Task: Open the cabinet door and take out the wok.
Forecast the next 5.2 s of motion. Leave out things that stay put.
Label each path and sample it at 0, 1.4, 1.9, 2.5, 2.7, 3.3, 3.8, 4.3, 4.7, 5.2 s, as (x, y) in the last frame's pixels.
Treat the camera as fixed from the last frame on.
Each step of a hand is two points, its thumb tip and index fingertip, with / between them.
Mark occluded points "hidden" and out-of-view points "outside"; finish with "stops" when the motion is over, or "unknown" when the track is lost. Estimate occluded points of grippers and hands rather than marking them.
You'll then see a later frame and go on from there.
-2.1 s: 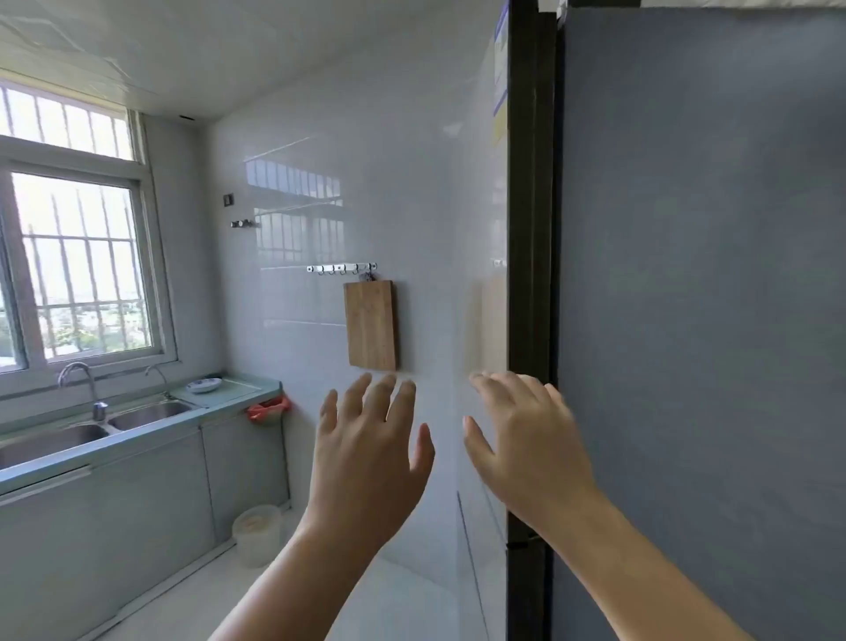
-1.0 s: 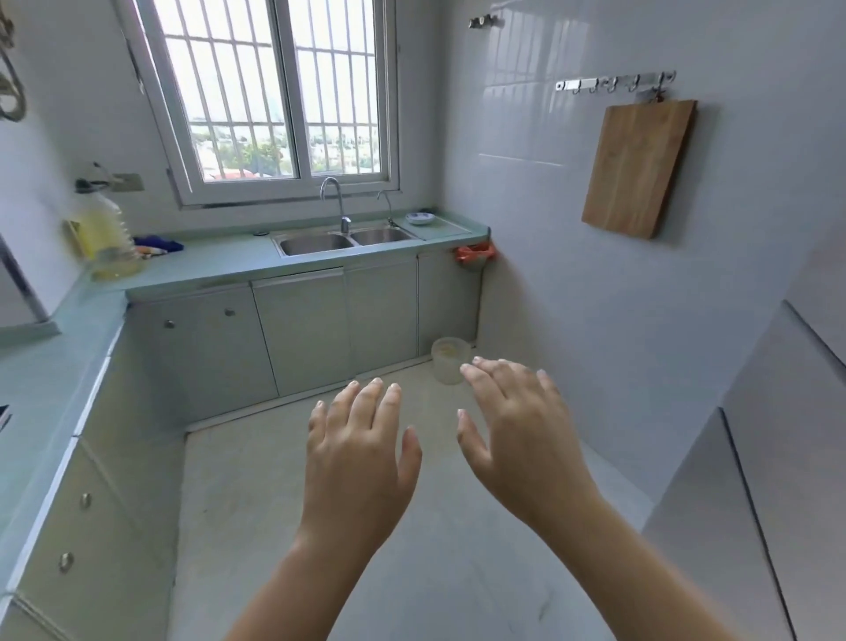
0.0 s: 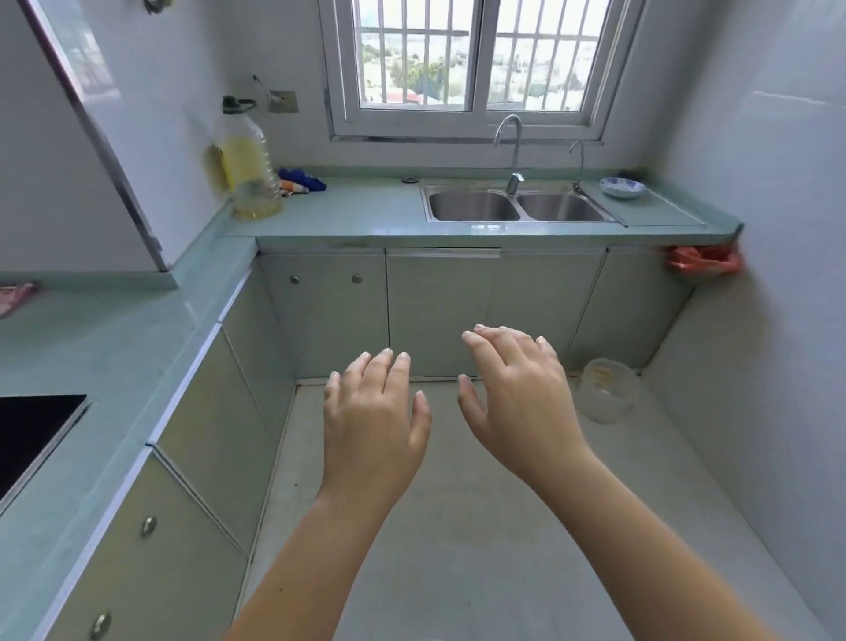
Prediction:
olive-green cabinet door with silver edge: (218, 436) (218, 436) (218, 436) (218, 436) (218, 436) (214, 420) (220, 423) (226, 427) (242, 425) (248, 445)
left hand: (419, 396)/(404, 373) (237, 238)/(229, 245) (185, 266)/(171, 270) (222, 325)/(214, 326) (221, 325)/(214, 335) (208, 327)/(205, 324) (226, 330)/(222, 343) (240, 336)/(240, 344) (263, 340)/(261, 345) (287, 360)/(276, 374)
right hand: (465, 377)/(468, 347) (252, 229)/(244, 222) (195, 256)/(188, 260) (217, 303)/(198, 302) (215, 306)/(198, 305) (210, 307)/(200, 308) (212, 310)/(201, 310) (215, 310)/(203, 314) (221, 335)/(201, 338) (220, 339)/(199, 344)

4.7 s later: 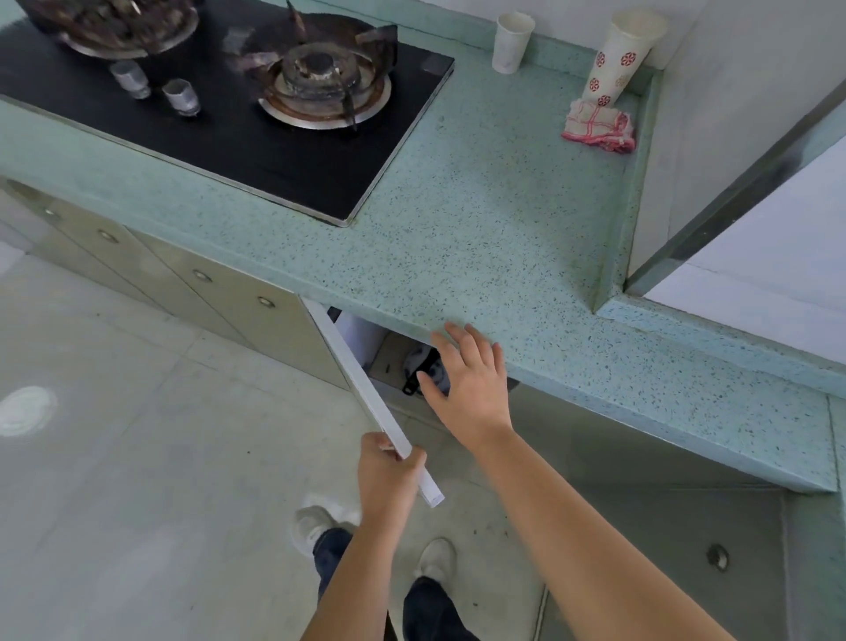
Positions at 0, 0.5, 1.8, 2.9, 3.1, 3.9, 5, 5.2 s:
olive-green cabinet door with silver edge: (370, 398) (336, 402) (261, 408) (260, 393) stops
left hand: (419, 450)/(401, 443) (341, 484)/(324, 457) (246, 456)/(162, 435) (374, 393)/(365, 372) (388, 378)/(378, 364) (428, 374)/(428, 376) (425, 384)/(427, 384) (427, 389)/(427, 388)
right hand: (424, 377)/(437, 346) (407, 374)/(426, 344) (405, 370)/(427, 331) (404, 388)/(415, 374) (413, 379)/(424, 368) (428, 358)/(430, 364) (421, 358)/(422, 365) (419, 361)/(421, 369)

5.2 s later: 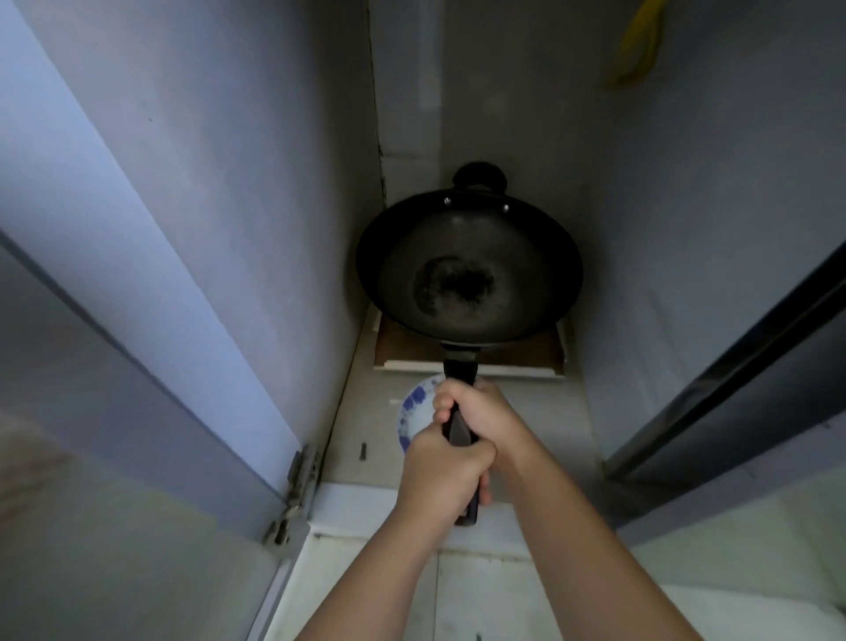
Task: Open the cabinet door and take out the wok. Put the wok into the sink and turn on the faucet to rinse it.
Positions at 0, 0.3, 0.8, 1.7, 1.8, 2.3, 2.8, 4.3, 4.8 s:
black wok with long handle: (468, 268) (446, 253) hidden hidden hidden hidden hidden hidden hidden
left hand: (478, 452)/(481, 450) (491, 572)/(494, 569) unknown
right hand: (432, 391)/(446, 401) (420, 468)/(443, 471) unknown

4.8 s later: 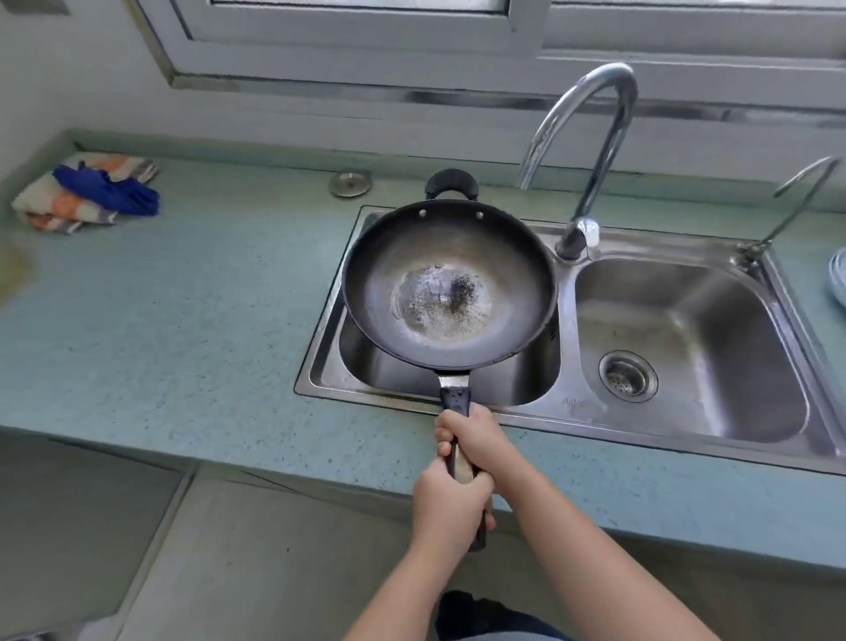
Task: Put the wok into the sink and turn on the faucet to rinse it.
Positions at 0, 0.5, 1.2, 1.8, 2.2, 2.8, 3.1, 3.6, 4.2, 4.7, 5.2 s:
black wok with long handle: (449, 286) (458, 300) (455, 300) (452, 302) (452, 302) (452, 302) (452, 302) (452, 302) (448, 302) (446, 304) (454, 311)
left hand: (481, 481)/(478, 480) (469, 482)/(469, 481) (470, 455)/(442, 439) (510, 387)/(500, 375) (546, 370)/(543, 356) (538, 373)/(541, 356) (506, 380)/(504, 364) (441, 453)/(431, 420) (450, 485)/(444, 458) (451, 481)/(429, 466) (447, 493)/(450, 482)
right hand: (439, 426)/(450, 424) (439, 432)/(446, 430) (449, 438)/(451, 436) (583, 307)/(577, 302) (583, 276)/(586, 271) (591, 259)/(593, 244) (553, 315)/(552, 301) (466, 440)/(466, 431) (446, 471)/(447, 460) (432, 460)/(436, 464) (427, 437)/(413, 448)

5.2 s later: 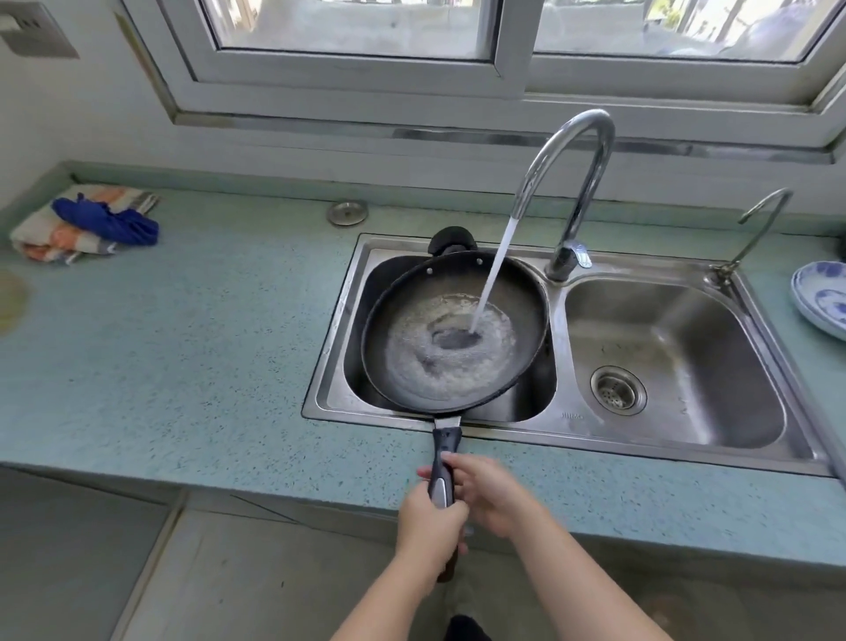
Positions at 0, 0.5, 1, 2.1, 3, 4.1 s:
black wok with long handle: (455, 332) (460, 322) (457, 317) (466, 307) (466, 284) (452, 286)
left hand: (459, 509)/(462, 497) (452, 513)/(455, 498) (439, 506)/(434, 499) (459, 508)/(454, 492) (455, 439)/(458, 451) (470, 460)/(468, 455)
right hand: (436, 455)/(423, 467) (444, 436)/(423, 448) (424, 432)/(413, 454) (435, 427)/(443, 435) (440, 388)/(457, 398) (438, 404)/(446, 402)

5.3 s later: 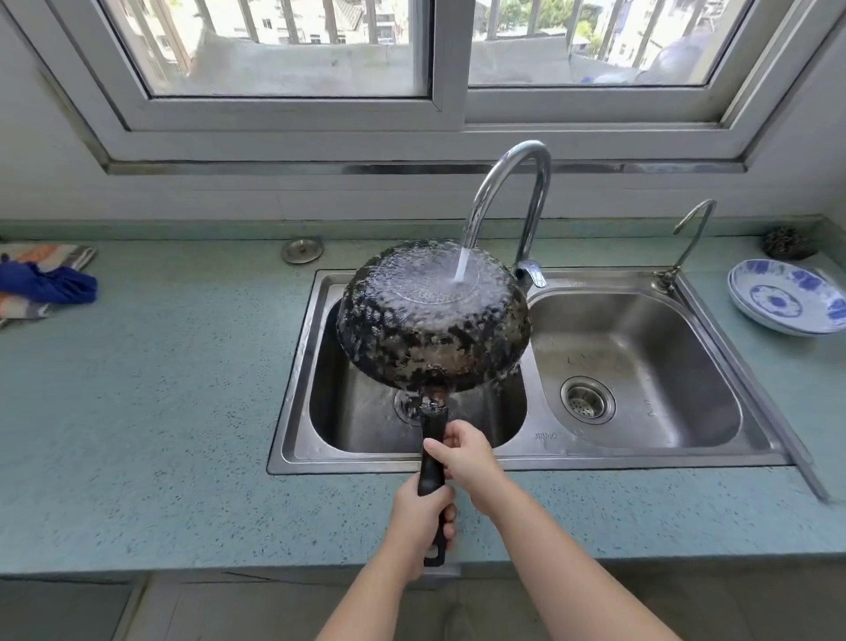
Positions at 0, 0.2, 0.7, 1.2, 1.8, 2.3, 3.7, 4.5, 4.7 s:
black wok with long handle: (434, 316) (433, 316) (433, 315) (411, 324) (387, 317) (425, 317) (419, 346) (426, 340) (426, 340)
left hand: (450, 495)/(451, 491) (448, 495)/(449, 491) (448, 493)/(447, 491) (422, 508)/(423, 505) (396, 502)/(399, 499) (418, 514)/(414, 499) (449, 516)/(436, 505) (501, 402)/(482, 386) (520, 376)/(502, 365)
right hand: (424, 440)/(435, 444) (422, 439)/(432, 443) (422, 439)/(431, 442) (402, 452)/(410, 453) (383, 444)/(380, 451) (396, 449)/(395, 454) (420, 487)/(423, 468) (523, 350)/(530, 326) (534, 326)/(544, 294)

